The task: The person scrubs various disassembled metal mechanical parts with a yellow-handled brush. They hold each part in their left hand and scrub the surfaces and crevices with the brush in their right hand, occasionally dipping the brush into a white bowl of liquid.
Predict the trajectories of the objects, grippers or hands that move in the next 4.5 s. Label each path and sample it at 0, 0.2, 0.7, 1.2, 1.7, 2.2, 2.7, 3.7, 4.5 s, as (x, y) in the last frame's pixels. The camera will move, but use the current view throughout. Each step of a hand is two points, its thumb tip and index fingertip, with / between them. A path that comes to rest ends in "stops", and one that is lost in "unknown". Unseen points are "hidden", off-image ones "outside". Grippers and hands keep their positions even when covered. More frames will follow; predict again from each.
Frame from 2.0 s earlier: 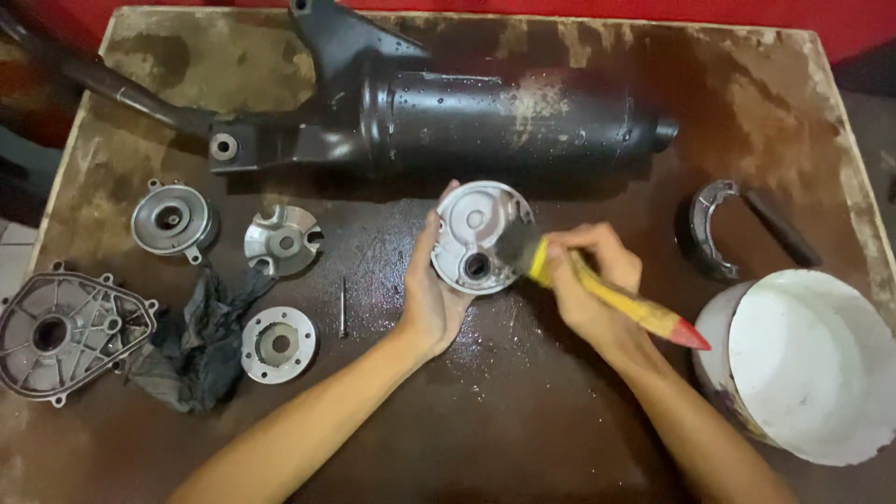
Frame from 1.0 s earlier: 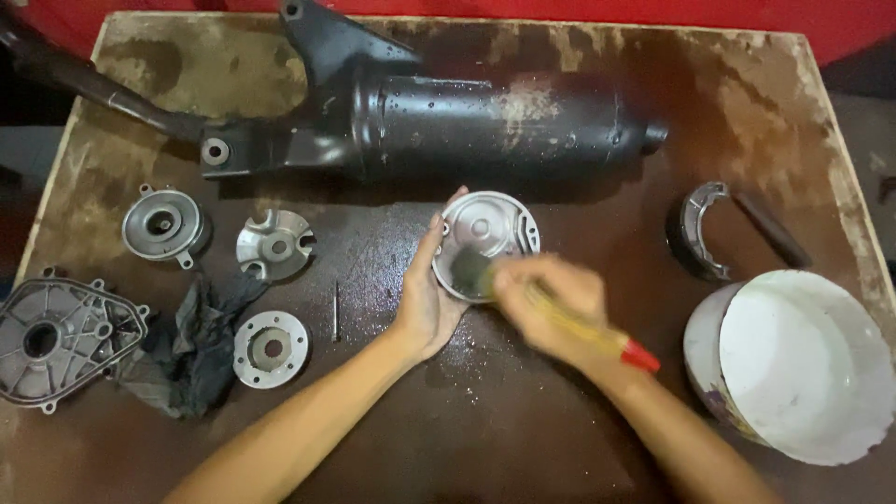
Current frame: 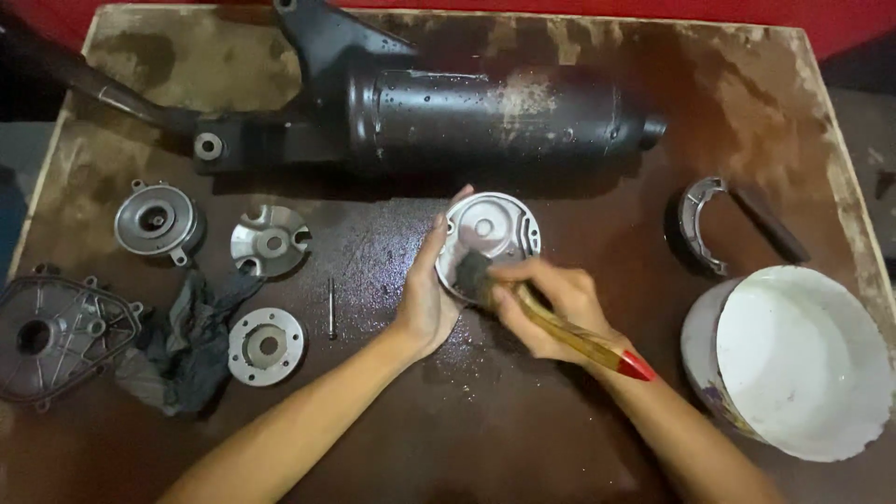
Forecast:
yellow-handled brush with red tip: (552, 321) (569, 294) (583, 284) (577, 286) (579, 285) (579, 288) (572, 302) (545, 301) (550, 300)
left hand: (434, 216)/(472, 189) (436, 217)/(470, 188) (433, 218)/(466, 187) (432, 213)/(464, 184) (428, 213)/(458, 181) (421, 213)/(446, 180) (418, 215)/(445, 181) (437, 223)/(468, 189) (449, 225)/(482, 195)
right hand: (510, 271)/(511, 256) (523, 258)/(521, 244) (534, 248)/(532, 239) (529, 246)/(530, 236) (530, 254)/(530, 243) (530, 253)/(530, 244) (520, 264)/(523, 254) (505, 260)/(510, 236) (511, 260)/(519, 243)

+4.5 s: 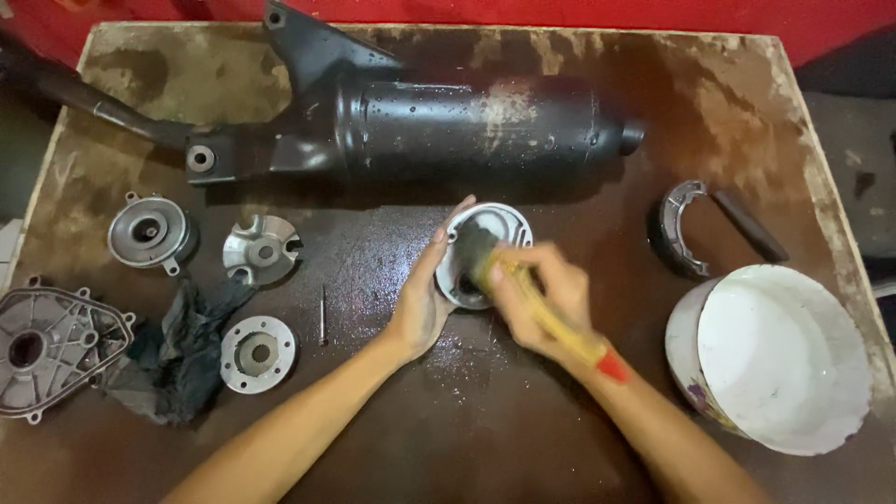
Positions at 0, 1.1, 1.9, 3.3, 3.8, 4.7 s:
round silver metal gear cover: (483, 253) (472, 249) (466, 245) (455, 241) (454, 237) (463, 240)
yellow-handled brush with red tip: (538, 304) (552, 306) (554, 312) (547, 311) (553, 310) (532, 318)
left hand: (439, 232)/(471, 203) (430, 230)/(454, 198) (423, 232)/(443, 195) (407, 229)/(424, 188) (404, 229)/(421, 189) (413, 227)/(431, 189)
right hand: (500, 266)/(507, 249) (513, 261)/(517, 253) (514, 270)/(516, 266) (508, 271)/(510, 267) (513, 267)/(518, 261) (497, 278)/(503, 267)

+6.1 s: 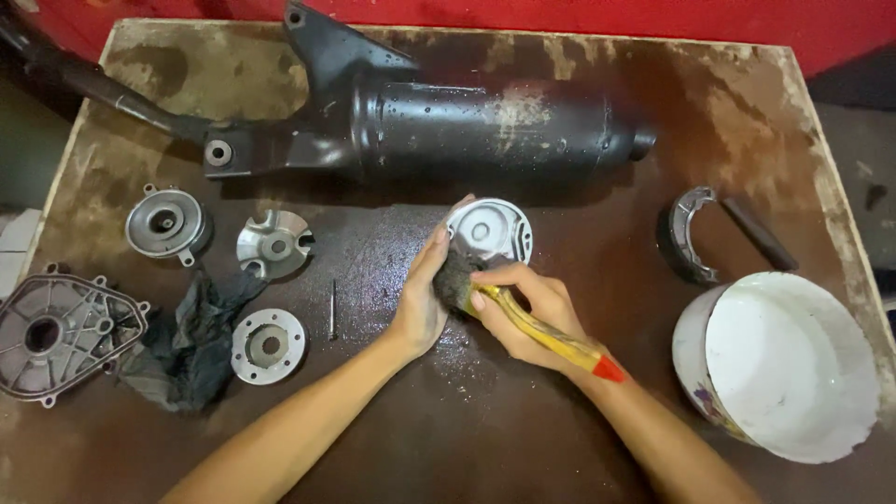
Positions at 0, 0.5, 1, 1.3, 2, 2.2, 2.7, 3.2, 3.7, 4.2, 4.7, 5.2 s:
round silver metal gear cover: (486, 246) (478, 244) (474, 237) (464, 233) (475, 244) (465, 257) (445, 244) (447, 245) (470, 271) (482, 281) (471, 267) (463, 260)
yellow-handled brush with red tip: (528, 325) (551, 300) (572, 282) (574, 287) (575, 310) (569, 301) (562, 291) (562, 292) (574, 276) (578, 280) (584, 294) (646, 363)
left hand: (443, 231)/(472, 202) (438, 229)/(465, 200) (429, 227)/(456, 196) (414, 224)/(446, 197) (420, 230)/(458, 201) (414, 244)/(479, 225) (395, 223)/(448, 206) (395, 219)/(453, 199) (427, 222)/(500, 227) (432, 228)/(512, 239) (413, 222)/(484, 215) (417, 215)/(484, 205)
right hand: (488, 283)/(496, 263) (514, 263)/(520, 251) (524, 252)/(526, 244) (529, 250)/(531, 243) (530, 275)/(537, 262) (526, 272)/(532, 258) (515, 266)/(521, 260) (513, 264)/(518, 259) (524, 240)/(528, 228) (512, 248)/(508, 228) (517, 263)/(516, 242) (584, 331)/(578, 318)

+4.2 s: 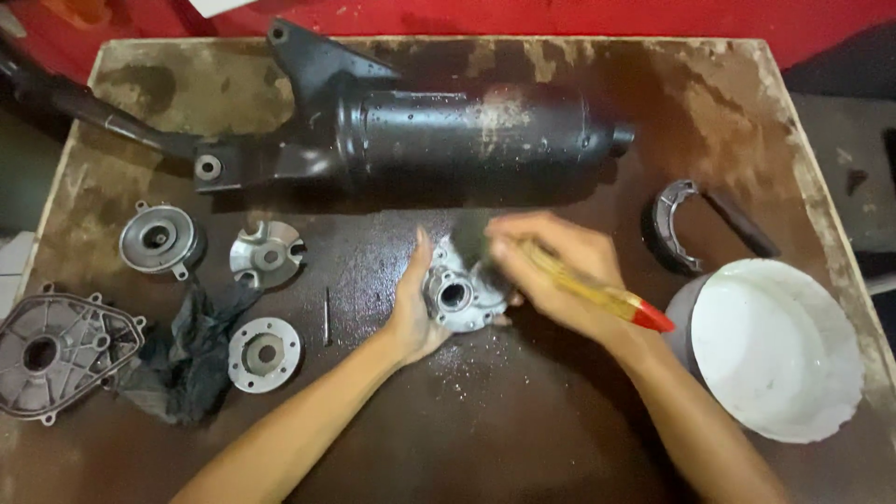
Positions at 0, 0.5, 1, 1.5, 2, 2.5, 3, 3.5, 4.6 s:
round silver metal gear cover: (468, 281) (456, 267) (448, 261) (454, 256) (461, 261) (451, 262) stops
yellow-handled brush with red tip: (560, 276) (566, 289) (628, 354) (803, 322) (572, 280) (556, 263) (566, 265) (564, 271) (566, 275)
left hand: (417, 230)/(496, 239) (398, 225)/(468, 216) (401, 218)/(467, 206) (411, 212)/(473, 201) (409, 221)/(474, 216) (400, 226)/(464, 216) (397, 227)/(450, 214) stops
right hand: (494, 247)/(490, 228) (500, 261)/(498, 241) (567, 326)/(562, 313) (753, 322)/(743, 313) (496, 245)/(494, 226) (493, 237)/(492, 225) (511, 245)/(505, 244) (504, 251)/(502, 248) (518, 247)/(518, 252)

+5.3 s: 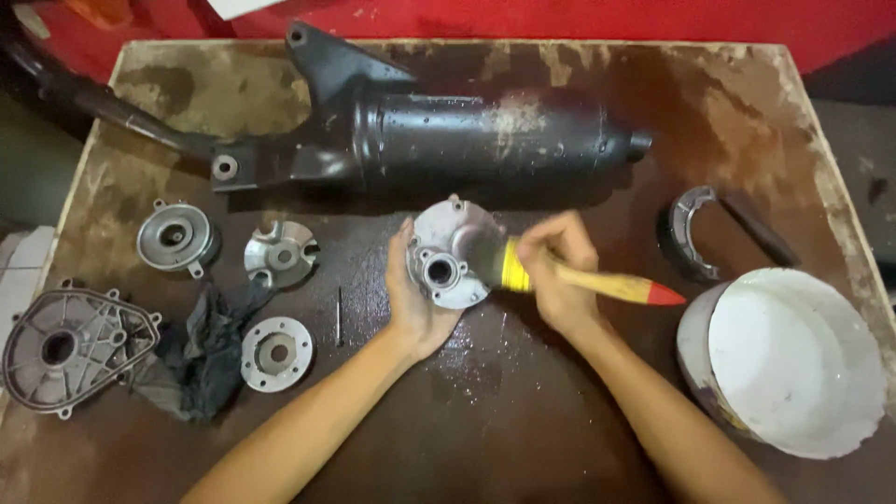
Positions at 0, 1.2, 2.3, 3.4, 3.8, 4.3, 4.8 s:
yellow-handled brush with red tip: (574, 277) (560, 299) (573, 271) (573, 274) (565, 292) (565, 286) (560, 295)
left hand: (406, 222)/(461, 210) (405, 223)/(464, 204) (409, 224)/(463, 204) (401, 220)/(457, 206) (399, 221)/(456, 202) (390, 220)/(443, 203) (386, 217)/(447, 202)
right hand: (515, 252)/(523, 248) (506, 268)/(518, 268) (517, 248)/(527, 248) (521, 252)/(526, 252) (514, 261)/(525, 259) stops

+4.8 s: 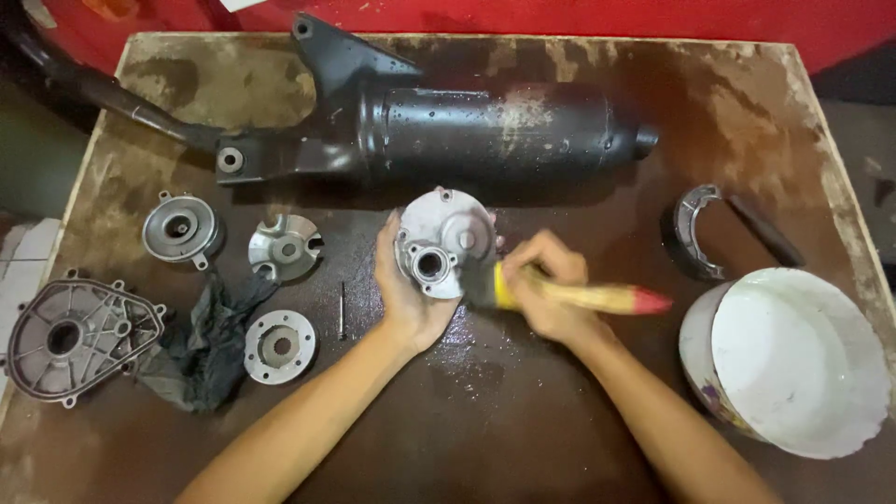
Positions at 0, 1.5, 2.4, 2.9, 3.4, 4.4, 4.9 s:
round silver metal gear cover: (445, 244) (463, 255) (460, 246) (441, 237) (442, 239) (449, 246) (457, 242)
yellow-handled brush with red tip: (564, 293) (556, 277) (574, 265) (568, 270) (570, 267) (565, 288) (568, 290)
left hand: (390, 213)/(451, 198) (420, 216)/(470, 206) (417, 211)/(471, 196) (388, 212)/(439, 189) (391, 212)/(440, 186) (395, 220)/(434, 179) (396, 227)/(444, 201)
right hand: (519, 259)/(523, 259) (521, 238)/(525, 233) (534, 234)/(536, 232) (520, 244)/(523, 242) (516, 243)/(519, 239) (512, 257)/(520, 255) (520, 255)/(527, 258)

